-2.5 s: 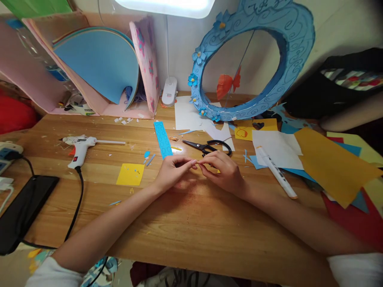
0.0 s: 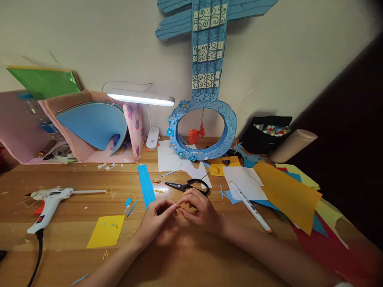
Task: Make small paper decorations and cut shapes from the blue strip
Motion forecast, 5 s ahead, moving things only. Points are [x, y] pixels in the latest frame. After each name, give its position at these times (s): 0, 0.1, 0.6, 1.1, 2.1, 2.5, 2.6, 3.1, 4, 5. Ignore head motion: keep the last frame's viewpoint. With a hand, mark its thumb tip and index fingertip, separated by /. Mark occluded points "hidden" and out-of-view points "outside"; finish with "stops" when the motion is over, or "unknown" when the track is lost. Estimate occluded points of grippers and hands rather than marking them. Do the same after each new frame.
blue patterned paper strip: [146, 185] [146, 185] [146, 185] [146, 185] [146, 185] [146, 185] [146, 185] [146, 185] [149, 201] hidden
left hand: [177, 206]/[177, 213] [177, 205]/[177, 212] [177, 203]/[176, 209] [177, 205]/[177, 211] [177, 205]/[176, 213] [177, 206]/[176, 214] [177, 206]/[176, 214] [175, 203]/[173, 210] [155, 182]/[155, 186] unknown
right hand: [181, 209]/[179, 206] [181, 208]/[180, 207] [181, 206]/[179, 202] [181, 208]/[179, 204] [195, 159]/[194, 163] [195, 159]/[194, 162] [195, 159]/[194, 162] [207, 156]/[205, 157] [217, 196]/[213, 196] [200, 197]/[193, 191]

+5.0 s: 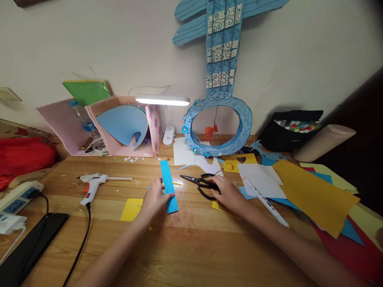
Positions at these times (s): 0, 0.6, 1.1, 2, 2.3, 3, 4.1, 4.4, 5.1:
blue patterned paper strip: hidden [163, 180] [162, 180] [159, 183] [157, 183] [160, 179] [168, 178] stops
black scissors: [201, 183] [198, 184] [184, 204] [182, 205] [184, 205] [184, 206] [182, 212] stops
right hand: [213, 189]/[206, 184] [192, 189]/[195, 191] [193, 196]/[179, 219] [196, 197]/[178, 222] [197, 198]/[180, 224] [199, 203]/[189, 224] [202, 214]/[187, 234] stops

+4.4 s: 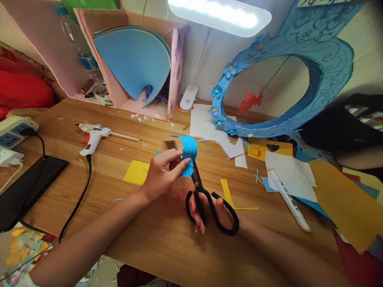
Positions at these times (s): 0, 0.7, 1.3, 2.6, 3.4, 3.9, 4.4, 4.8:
blue patterned paper strip: [189, 149] [190, 151] [195, 156] [204, 157] [204, 160] [202, 163] stops
left hand: [190, 160]/[187, 164] [191, 162]/[185, 167] [189, 157]/[191, 153] [193, 160]/[187, 165] [195, 166]/[187, 170] stops
right hand: [222, 199]/[194, 210] [221, 201]/[196, 210] [215, 205]/[196, 213] [215, 199]/[197, 207] [221, 199]/[195, 209] [222, 202]/[200, 209] [221, 204]/[200, 208] [219, 203]/[200, 209]

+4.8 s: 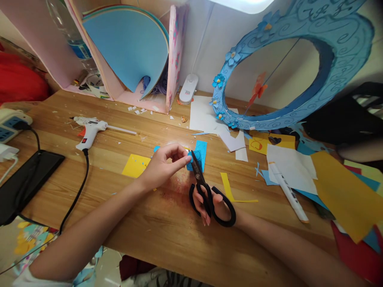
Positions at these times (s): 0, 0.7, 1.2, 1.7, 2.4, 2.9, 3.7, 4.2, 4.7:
blue patterned paper strip: [200, 155] [200, 155] [200, 155] [200, 155] [191, 156] [191, 163] [190, 161] [179, 156] [182, 146]
black scissors: [203, 186] [202, 186] [202, 187] [202, 186] [206, 178] [205, 179] [204, 181] [201, 184] [206, 178]
small blue paper petal: [190, 155] [191, 161] [188, 160] [179, 149] [171, 148] [165, 148] stops
left hand: [192, 157]/[185, 162] [192, 160]/[185, 165] [190, 159]/[183, 164] [180, 148]/[176, 150] [192, 153]/[190, 157] [196, 161]/[192, 165] [189, 156]/[187, 160] [181, 145]/[173, 151] [195, 158]/[195, 168]
right hand: [218, 196]/[199, 202] [223, 196]/[197, 202] [218, 198]/[198, 203] [216, 195]/[198, 202] [226, 181]/[197, 192] [222, 182]/[198, 193] [217, 187]/[198, 195] [213, 191]/[197, 200] [219, 182]/[202, 194]

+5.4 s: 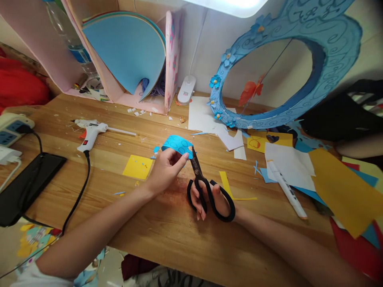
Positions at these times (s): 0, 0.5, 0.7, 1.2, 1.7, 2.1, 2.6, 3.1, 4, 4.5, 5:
blue patterned paper strip: [178, 145] [182, 144] [186, 145] [189, 146] [192, 149] [193, 151] [193, 156] stops
left hand: [190, 155]/[186, 161] [188, 153]/[180, 163] [187, 151]/[181, 161] [189, 155]/[183, 161] [190, 158]/[183, 162] [191, 158]/[183, 163] [186, 154]/[181, 160] [190, 157]/[184, 162] [191, 158]/[185, 162] [189, 155]/[183, 161] [182, 147]/[177, 155]
right hand: [218, 185]/[197, 197] [215, 188]/[198, 198] [214, 190]/[198, 199] [212, 190]/[197, 200] [219, 192]/[197, 200] [214, 194]/[198, 200] [217, 194]/[198, 201] [219, 192]/[198, 201] [215, 193]/[199, 200] [212, 194]/[199, 200] [210, 194]/[199, 200]

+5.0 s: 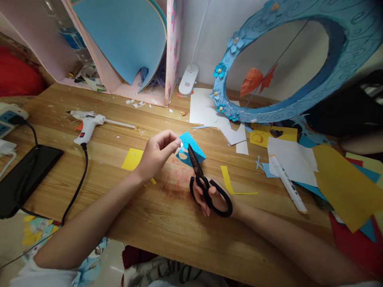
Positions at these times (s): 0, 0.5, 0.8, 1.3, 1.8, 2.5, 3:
blue patterned paper strip: [193, 150] [193, 150] [193, 150] [193, 150] [197, 150] [205, 157] [193, 147]
black scissors: [201, 178] [201, 178] [202, 177] [202, 177] [204, 175] [229, 157] [227, 163]
left hand: [183, 140]/[177, 149] [190, 147]/[181, 152] [192, 153]/[185, 157] [176, 139]/[170, 142] [199, 165]/[194, 172] [197, 181]/[199, 177] [198, 158]/[190, 162]
right hand: [212, 189]/[199, 194] [214, 188]/[198, 194] [218, 187]/[198, 194] [215, 188]/[198, 194] [217, 183]/[199, 191] [204, 163]/[211, 165] [228, 169]/[210, 174]

